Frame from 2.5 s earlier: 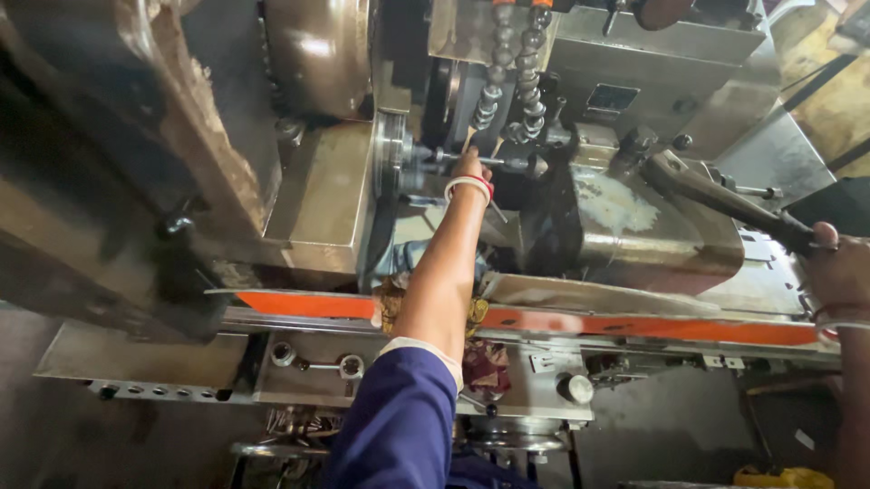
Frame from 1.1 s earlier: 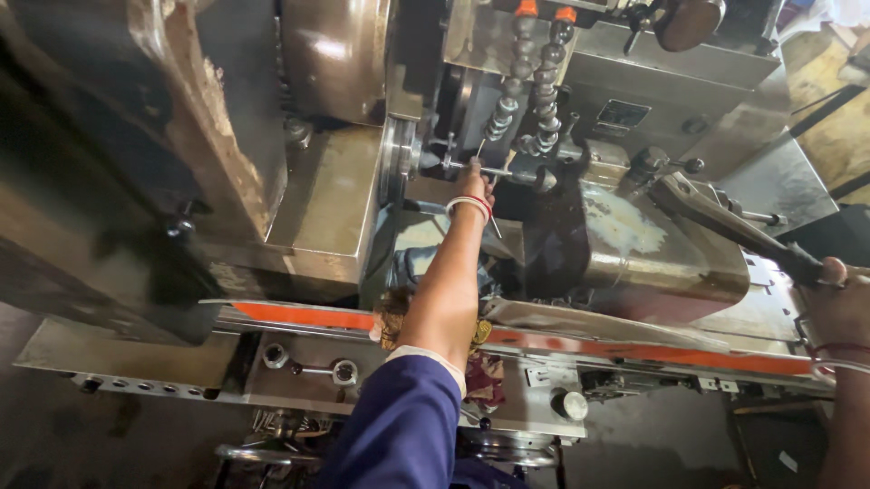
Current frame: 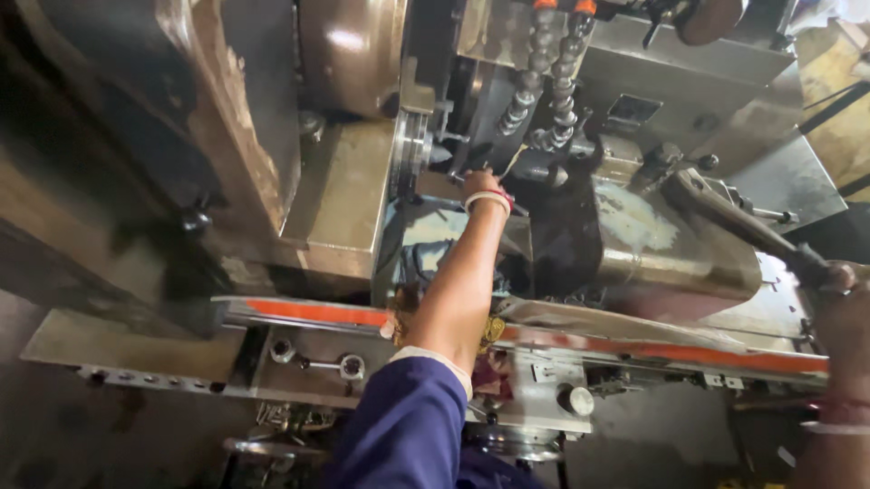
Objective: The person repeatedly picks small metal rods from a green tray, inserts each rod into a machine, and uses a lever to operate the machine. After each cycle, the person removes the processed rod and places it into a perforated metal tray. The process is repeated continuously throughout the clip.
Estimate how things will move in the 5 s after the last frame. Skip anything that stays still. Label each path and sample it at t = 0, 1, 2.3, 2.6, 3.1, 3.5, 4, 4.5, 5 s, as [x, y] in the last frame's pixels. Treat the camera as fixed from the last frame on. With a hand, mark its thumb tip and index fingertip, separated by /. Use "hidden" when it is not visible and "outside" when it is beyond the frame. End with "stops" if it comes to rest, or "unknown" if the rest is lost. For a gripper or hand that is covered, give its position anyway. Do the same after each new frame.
long dark machine lever: [754, 228] [759, 224] [755, 235] [699, 224] hidden hidden hidden hidden hidden
small ball-tipped control lever: [324, 364] [324, 364] [324, 364] [319, 368] [312, 373] [322, 381] stops
thin steel rod: [495, 186] [480, 176] [475, 189] [385, 267] outside outside outside outside outside
thin steel rod: [517, 206] [491, 168] [493, 171] [493, 171] [493, 171] hidden hidden hidden hidden
left hand: [483, 147]/[489, 154] [453, 148]/[468, 149] [451, 150]/[471, 149] [485, 177]/[488, 163] [118, 457]/[111, 457] outside outside outside outside
right hand: [825, 267]/[817, 293] [823, 262]/[821, 288] [813, 304]/[845, 289] [493, 414]/[494, 396] [301, 397]/[295, 356] [240, 484]/[260, 469] outside outside outside

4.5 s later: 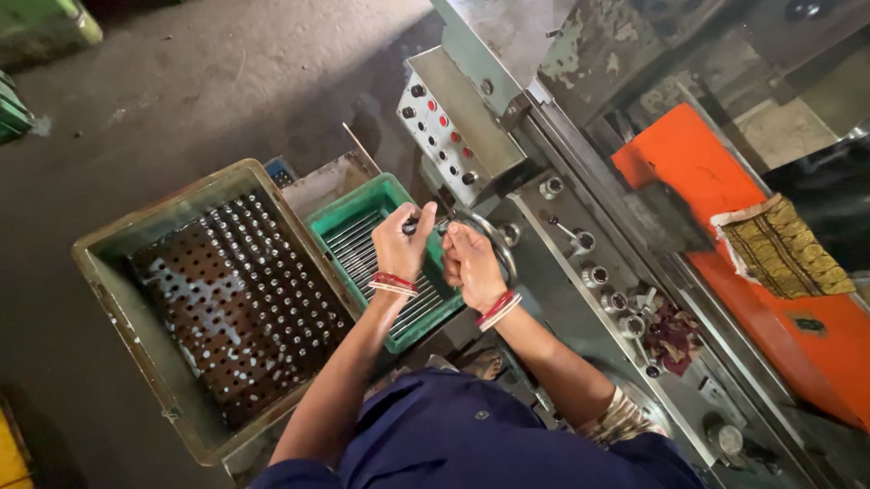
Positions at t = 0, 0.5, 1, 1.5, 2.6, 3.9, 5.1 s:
thin steel rod: [416, 250] [375, 260] [363, 257] [330, 225] [327, 228] hidden hidden
thin steel rod: hidden hidden hidden hidden [301, 320] [462, 291] [442, 313]
left hand: [431, 206]/[422, 223] [388, 230]/[391, 246] [256, 277]/[269, 289] [288, 360]/[293, 366] [281, 326]/[284, 329] [468, 272]/[458, 278] [450, 230]/[447, 253]
right hand: [455, 227]/[449, 249] [426, 262]/[428, 264] [395, 261]/[396, 259] [337, 218]/[336, 217] [337, 304]/[333, 301] [485, 322]/[488, 317] [523, 319]/[525, 355]

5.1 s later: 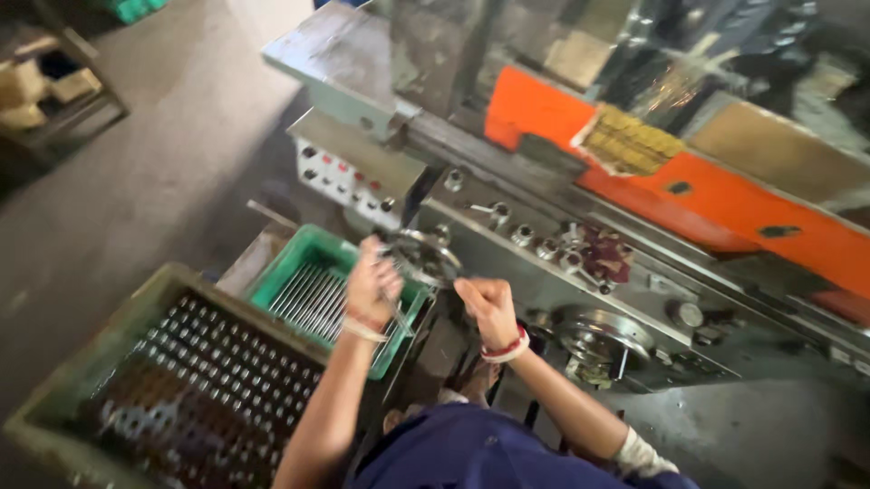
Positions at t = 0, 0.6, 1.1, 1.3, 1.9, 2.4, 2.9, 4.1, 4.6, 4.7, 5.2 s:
thin steel rod: hidden hidden hidden hidden hidden [708, 46] [710, 55] [710, 54] [703, 56] [704, 54] [692, 79]
thin steel rod: [394, 310] [365, 313] [506, 116] [597, 61] [673, 101] [686, 107] [699, 100] [697, 97] [693, 98] [694, 97] [708, 94]
left hand: [368, 236]/[374, 257] [345, 265]/[346, 267] [511, 62]/[516, 68] outside/[624, 4] [722, 67]/[717, 69] [739, 48]/[732, 60] [708, 34]/[712, 49] [702, 23]/[710, 40] [687, 24]/[689, 49] [685, 26]/[689, 47] [702, 46]/[708, 49]
right hand: [461, 281]/[478, 311] [593, 403]/[599, 408] [855, 282]/[869, 280] outside outside outside outside outside outside outside outside

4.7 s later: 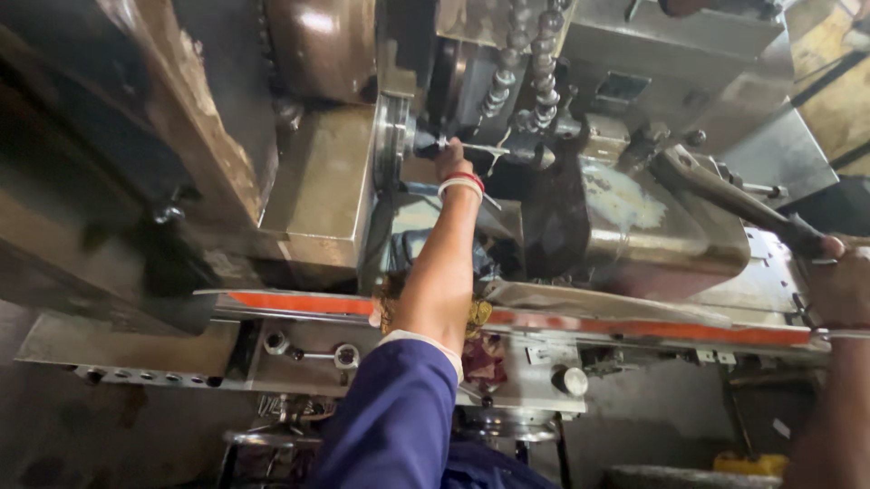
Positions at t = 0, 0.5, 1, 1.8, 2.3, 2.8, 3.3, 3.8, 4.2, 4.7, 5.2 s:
long dark machine lever: [741, 201] [744, 199] [747, 198] [740, 206] [747, 207] [700, 199] [700, 199] [700, 199] [700, 199] [700, 199] hidden
thin steel rod: [480, 147] [480, 173] [467, 169] [472, 160] [469, 171] [403, 206] outside outside outside outside outside
thin steel rod: [488, 198] [501, 187] [481, 167] [477, 147] [477, 151] [477, 151] [477, 151] [477, 151] [477, 151] hidden hidden
left hand: [449, 120]/[464, 135] [476, 132]/[483, 133] [446, 128]/[458, 135] [436, 132]/[440, 128] [437, 133]/[445, 130] [437, 191]/[445, 187] [121, 446]/[130, 452] [183, 473]/outside outside outside outside
right hand: [791, 243]/[823, 259] [795, 246]/[818, 263] [795, 244]/[820, 262] [787, 253]/[818, 276] [820, 253]/[859, 249] [389, 427]/[358, 395] [307, 406]/[295, 364] outside [217, 488]/outside outside outside

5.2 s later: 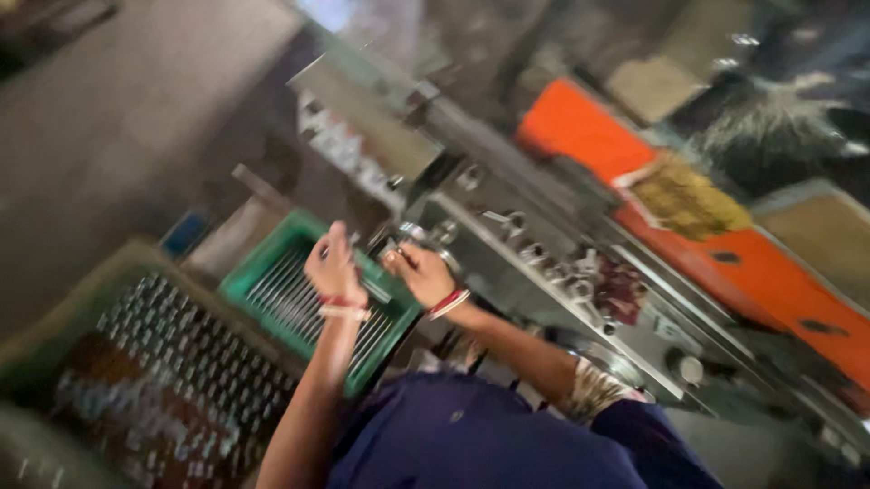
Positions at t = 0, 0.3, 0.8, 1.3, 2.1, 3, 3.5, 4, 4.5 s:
thin steel rod: [367, 283] [327, 296] [349, 349] [341, 368] hidden hidden hidden hidden hidden
thin steel rod: hidden hidden hidden hidden [313, 360] [354, 357] [360, 365] [368, 377] [325, 364]
left hand: [335, 224]/[343, 238] [236, 270]/[257, 283] [260, 427]/[252, 438] [248, 419]/[246, 432] [285, 334]/[302, 339] [357, 326]/[353, 354] [363, 336]/[361, 362] [358, 297]/[367, 297] [297, 312]/[305, 315]
right hand: [391, 258]/[392, 269] [354, 298]/[347, 288] [347, 348]/[350, 347] [334, 357]/[333, 350] [329, 373]/[338, 370] [385, 388]/[382, 377] [376, 379]/[395, 399] [413, 364]/[442, 378] [535, 450]/[546, 456]

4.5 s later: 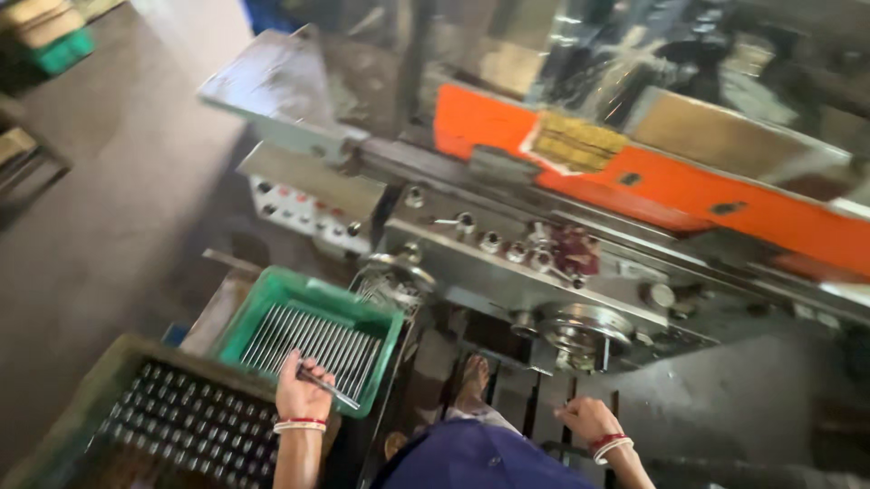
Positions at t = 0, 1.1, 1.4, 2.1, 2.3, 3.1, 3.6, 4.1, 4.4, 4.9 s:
long dark machine lever: [822, 92] outside outside outside outside outside outside outside outside outside
thin steel rod: hidden hidden hidden [639, 41] [639, 41] [635, 48] [637, 49] [633, 50] [631, 56] [611, 72]
thin steel rod: [329, 388] [622, 27] [615, 106] [628, 86] [634, 99] [630, 96] [630, 95] [629, 98] [634, 95] [639, 95]
left hand: [291, 347]/[298, 348] [654, 6]/[655, 11] [638, 110]/[635, 113] [668, 54]/[665, 55] [659, 17]/[654, 32] [630, 17]/[635, 30] [629, 22]/[632, 42] [613, 17]/[622, 35] [607, 25]/[616, 34] [601, 43]/[614, 44]
right hand: [549, 408]/[562, 412] outside outside outside outside outside outside outside outside outside

